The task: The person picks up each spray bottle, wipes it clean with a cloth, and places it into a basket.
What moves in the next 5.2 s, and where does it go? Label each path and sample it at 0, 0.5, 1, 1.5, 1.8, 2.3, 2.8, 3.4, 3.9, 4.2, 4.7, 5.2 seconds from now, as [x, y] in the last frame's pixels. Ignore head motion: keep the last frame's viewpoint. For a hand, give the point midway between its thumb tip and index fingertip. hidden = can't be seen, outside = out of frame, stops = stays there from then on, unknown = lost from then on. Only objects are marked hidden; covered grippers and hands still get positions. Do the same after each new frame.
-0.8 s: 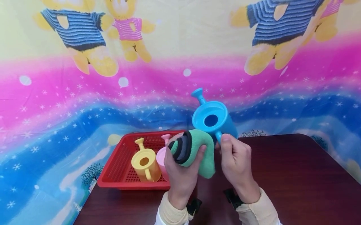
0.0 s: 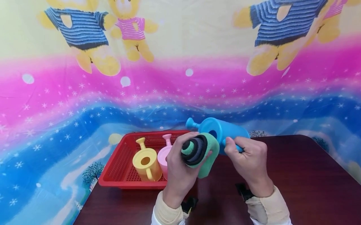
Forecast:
blue plastic watering can: [223, 134] [221, 141] [219, 145] [222, 141] [224, 137] [223, 139] [218, 146] [221, 137] [224, 138] [221, 143] [218, 149] [217, 148]
rolled green cloth with dark edges: [201, 153] [197, 150] [188, 147] [189, 147] [193, 149] [193, 150] [192, 149] [200, 153] [192, 151] [185, 147] [180, 145] [181, 145]
left hand: [205, 144] [201, 141] [192, 138] [193, 138] [197, 142] [198, 142] [196, 141] [203, 149] [196, 143] [189, 139] [183, 137] [185, 138]
right hand: [237, 150] [231, 157] [228, 161] [231, 155] [234, 151] [232, 153] [226, 159] [235, 150] [243, 149] [242, 153] [239, 157] [237, 155]

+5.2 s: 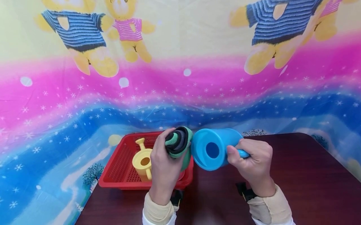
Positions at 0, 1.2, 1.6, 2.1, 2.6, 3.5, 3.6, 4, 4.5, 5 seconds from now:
blue plastic watering can: [215, 148] [215, 137] [224, 134] [226, 140] [228, 146] [235, 151] [237, 151] [241, 147] [239, 144] [236, 137]
rolled green cloth with dark edges: [180, 144] [176, 147] [179, 148] [172, 149] [171, 152] [164, 148] [165, 148] [177, 148] [173, 144] [180, 145]
left hand: [184, 138] [178, 141] [183, 141] [176, 137] [178, 139] [170, 140] [171, 139] [181, 141] [178, 138] [183, 138]
right hand: [235, 154] [248, 149] [262, 146] [264, 142] [260, 135] [262, 134] [264, 135] [269, 138] [271, 140] [267, 139]

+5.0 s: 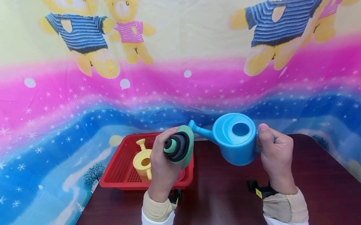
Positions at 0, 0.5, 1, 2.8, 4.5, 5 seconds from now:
blue plastic watering can: [235, 138] [221, 136] [230, 131] [218, 181] [236, 167] [241, 150]
rolled green cloth with dark edges: [180, 146] [189, 150] [193, 152] [180, 158] [187, 160] [203, 169]
left hand: [183, 139] [193, 142] [197, 144] [185, 149] [196, 150] [210, 158]
right hand: [266, 139] [253, 139] [266, 139] [239, 157] [251, 173] unknown

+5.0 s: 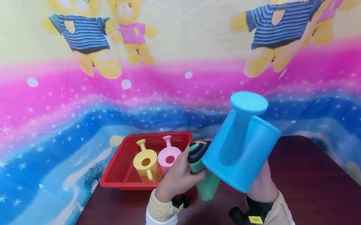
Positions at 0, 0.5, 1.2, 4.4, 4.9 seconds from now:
blue plastic watering can: [241, 151] [250, 124] [239, 124] [117, 158] [124, 160]
rolled green cloth with dark edges: [203, 169] [213, 167] [206, 160] hidden [73, 162]
left hand: [210, 158] [217, 157] [208, 149] unknown

